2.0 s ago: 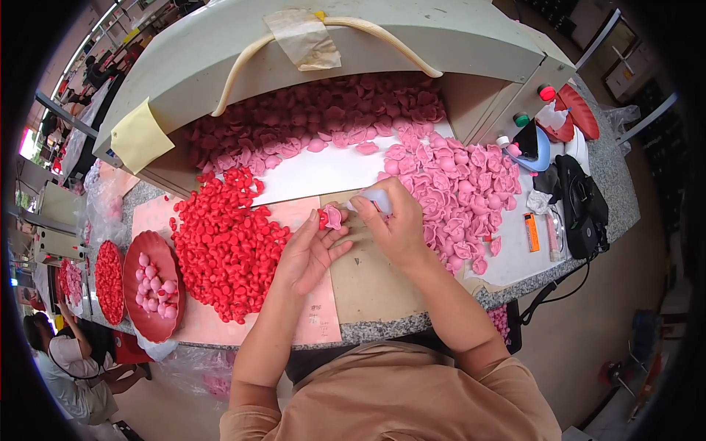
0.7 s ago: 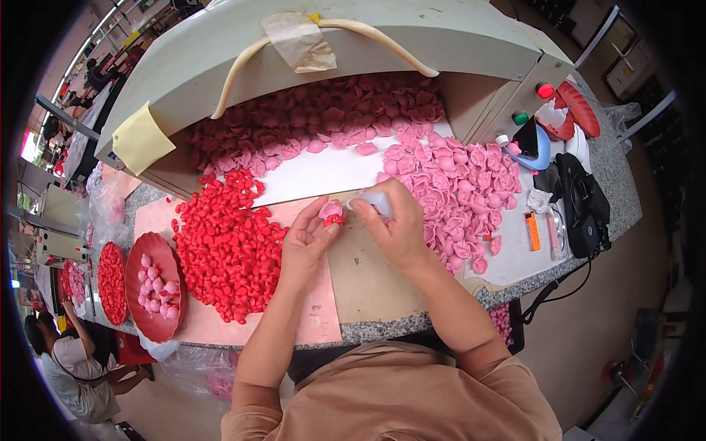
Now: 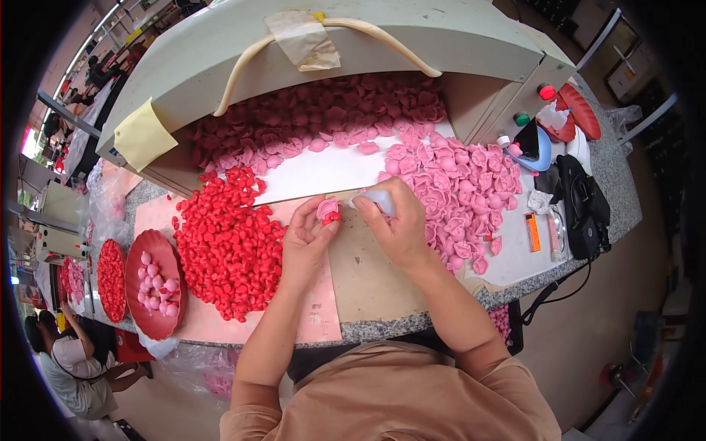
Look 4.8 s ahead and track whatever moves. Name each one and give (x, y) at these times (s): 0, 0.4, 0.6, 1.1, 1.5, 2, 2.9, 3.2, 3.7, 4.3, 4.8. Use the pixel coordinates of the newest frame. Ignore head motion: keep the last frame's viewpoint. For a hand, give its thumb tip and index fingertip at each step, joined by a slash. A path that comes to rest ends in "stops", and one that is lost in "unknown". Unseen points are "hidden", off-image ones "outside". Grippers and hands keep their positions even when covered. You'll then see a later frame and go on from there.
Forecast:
small translucent glue bottle: (374, 202) (375, 201) (376, 200) (376, 200) (376, 199) (374, 201) (371, 205) (374, 200) (386, 192) (372, 199) (370, 200)
left hand: (334, 226)/(322, 197) (335, 225)/(321, 198) (335, 225)/(322, 197) (334, 225)/(321, 199) (335, 225)/(320, 199) (333, 224)/(319, 198) (330, 222)/(315, 198) (328, 220)/(315, 194) (322, 218)/(316, 192) (309, 213)/(323, 193) (309, 212)/(324, 194)

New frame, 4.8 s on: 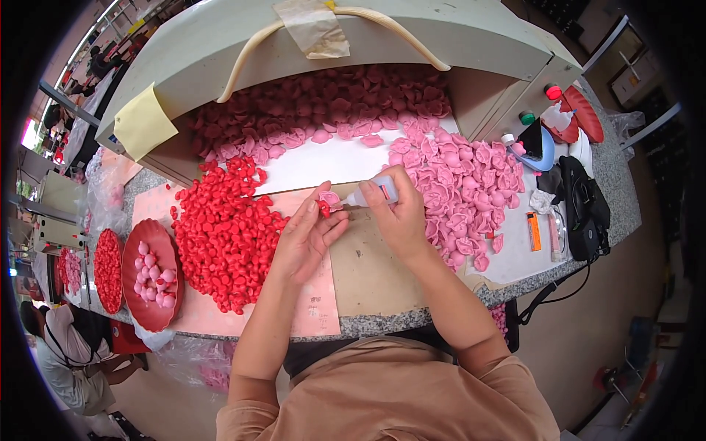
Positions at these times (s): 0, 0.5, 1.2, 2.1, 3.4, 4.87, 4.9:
small translucent glue bottle: (374, 193) (385, 184) (385, 192) (377, 240) (374, 213) (380, 213) (380, 213)
pink toy shell with red feet: (328, 203) (329, 202) (302, 193) (288, 185) (340, 207) (351, 213) (352, 211)
pink plastic half shell: hidden hidden (371, 192) hidden (347, 205) (357, 212) (358, 211)
left hand: (311, 203)/(326, 186) (310, 203)/(327, 185) (282, 196)/(302, 182) (265, 188)/(285, 181) (321, 203)/(344, 193) (334, 216)/(341, 205) (336, 218)/(341, 206)
right hand: (365, 184)/(376, 189) (379, 174)/(385, 180) (381, 202)/(386, 186) (374, 248)/(373, 231) (348, 222)/(347, 196) (353, 220)/(351, 205) (353, 220)/(351, 206)

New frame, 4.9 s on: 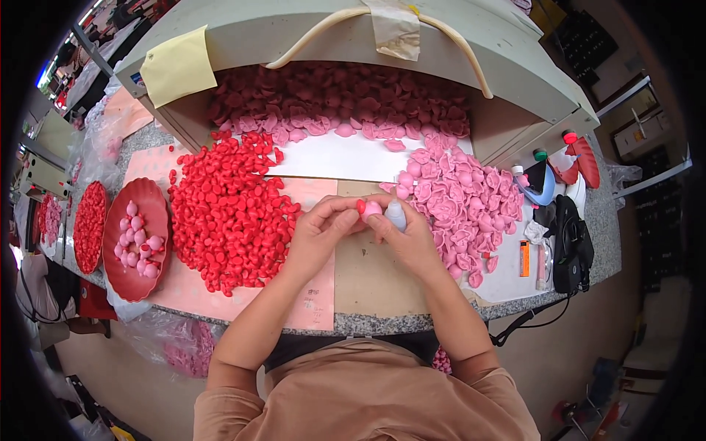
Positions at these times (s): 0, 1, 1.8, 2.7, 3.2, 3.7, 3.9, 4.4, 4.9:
small translucent glue bottle: (395, 216) (394, 220) (388, 225) (386, 224) (387, 223) (387, 224) (386, 223) (392, 218) (395, 232)
pink toy shell with red feet: (367, 209) (360, 217) (353, 218) (351, 220) (352, 218) (352, 219) (352, 218) (354, 213) (359, 218)
pink plastic half shell: (373, 211) (368, 220) (362, 221) (360, 223) (361, 220) stops
left hand: (351, 213)/(357, 202) (364, 231)/(359, 206) (358, 231)/(350, 208) (358, 234)/(348, 210) (358, 232)/(350, 207) stops
right hand: (368, 218)/(366, 204) (377, 223)/(371, 207) (367, 228)/(359, 206) (366, 229)/(359, 210) (365, 227)/(360, 208) (367, 228)/(362, 210) (367, 228)/(362, 209) (363, 225)/(364, 205) (362, 237)/(368, 210)

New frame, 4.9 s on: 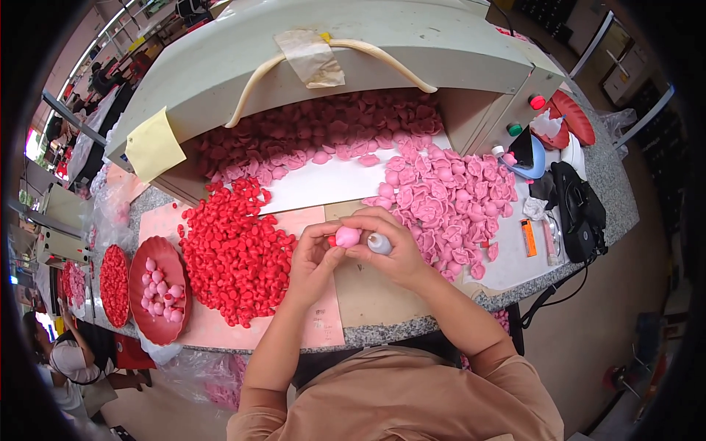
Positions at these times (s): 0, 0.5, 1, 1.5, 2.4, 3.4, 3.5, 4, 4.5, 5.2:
small translucent glue bottle: (378, 244) (377, 239) (374, 225) (367, 241) (365, 238) (365, 236) (364, 237) (374, 238) (372, 224) (368, 236)
pink toy shell with red feet: (343, 238) (343, 236) (339, 230) (353, 219) (350, 217) (350, 215) (350, 217) (359, 219) (339, 226) (339, 231)
pink plastic half shell: (349, 236) (347, 234) (341, 227) (354, 217) (350, 215) (351, 213) (351, 215) (360, 216) (340, 224) (335, 229)
left hand: (342, 249)/(338, 227) (331, 246)/(329, 230) (326, 238)/(325, 225) (335, 224)/(344, 215) (333, 222)/(342, 214) (334, 219)/(343, 212) (334, 220)/(343, 213) (337, 222)/(348, 214) (321, 231)/(327, 221) (328, 237)/(328, 213)
right hand: (349, 254)/(349, 229) (344, 252)/(346, 226) (354, 234)/(352, 219) (369, 216)/(355, 205) (368, 214)/(354, 205) (370, 213)/(357, 205) (370, 213)/(356, 205) (373, 213)/(359, 201) (355, 227)/(354, 214) (339, 245)/(340, 220)

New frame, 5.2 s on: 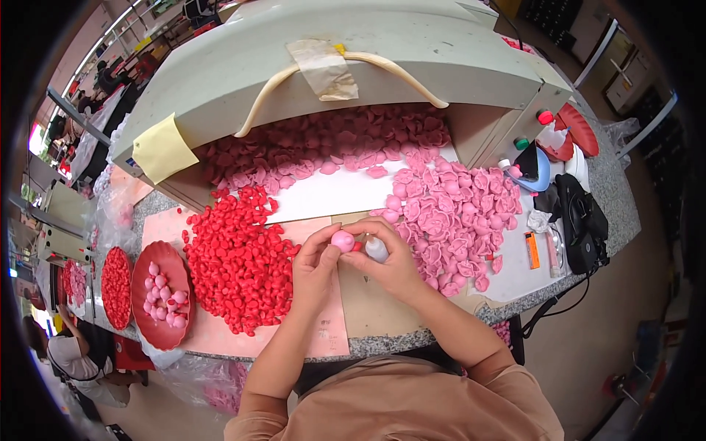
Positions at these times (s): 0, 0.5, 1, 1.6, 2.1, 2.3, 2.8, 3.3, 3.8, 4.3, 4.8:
small translucent glue bottle: (375, 248) (377, 242) (374, 245) (375, 249) (378, 241) (377, 233) (384, 227) (383, 228) (383, 231) hidden hidden
left hand: (335, 249)/(335, 225) (338, 246)/(343, 228) (333, 242)/(346, 228) (333, 243)/(346, 230) (325, 230)/(350, 226) (321, 233)/(337, 222) (341, 245)/(345, 227) (341, 247)/(346, 230) stops
right hand: (346, 257)/(348, 232) (350, 252)/(353, 228) (349, 255)/(351, 232) (349, 255)/(352, 235) (351, 246)/(346, 230) (355, 238)/(346, 226) (361, 236)/(353, 228) (361, 242)/(355, 232) (360, 244)/(355, 233) unknown

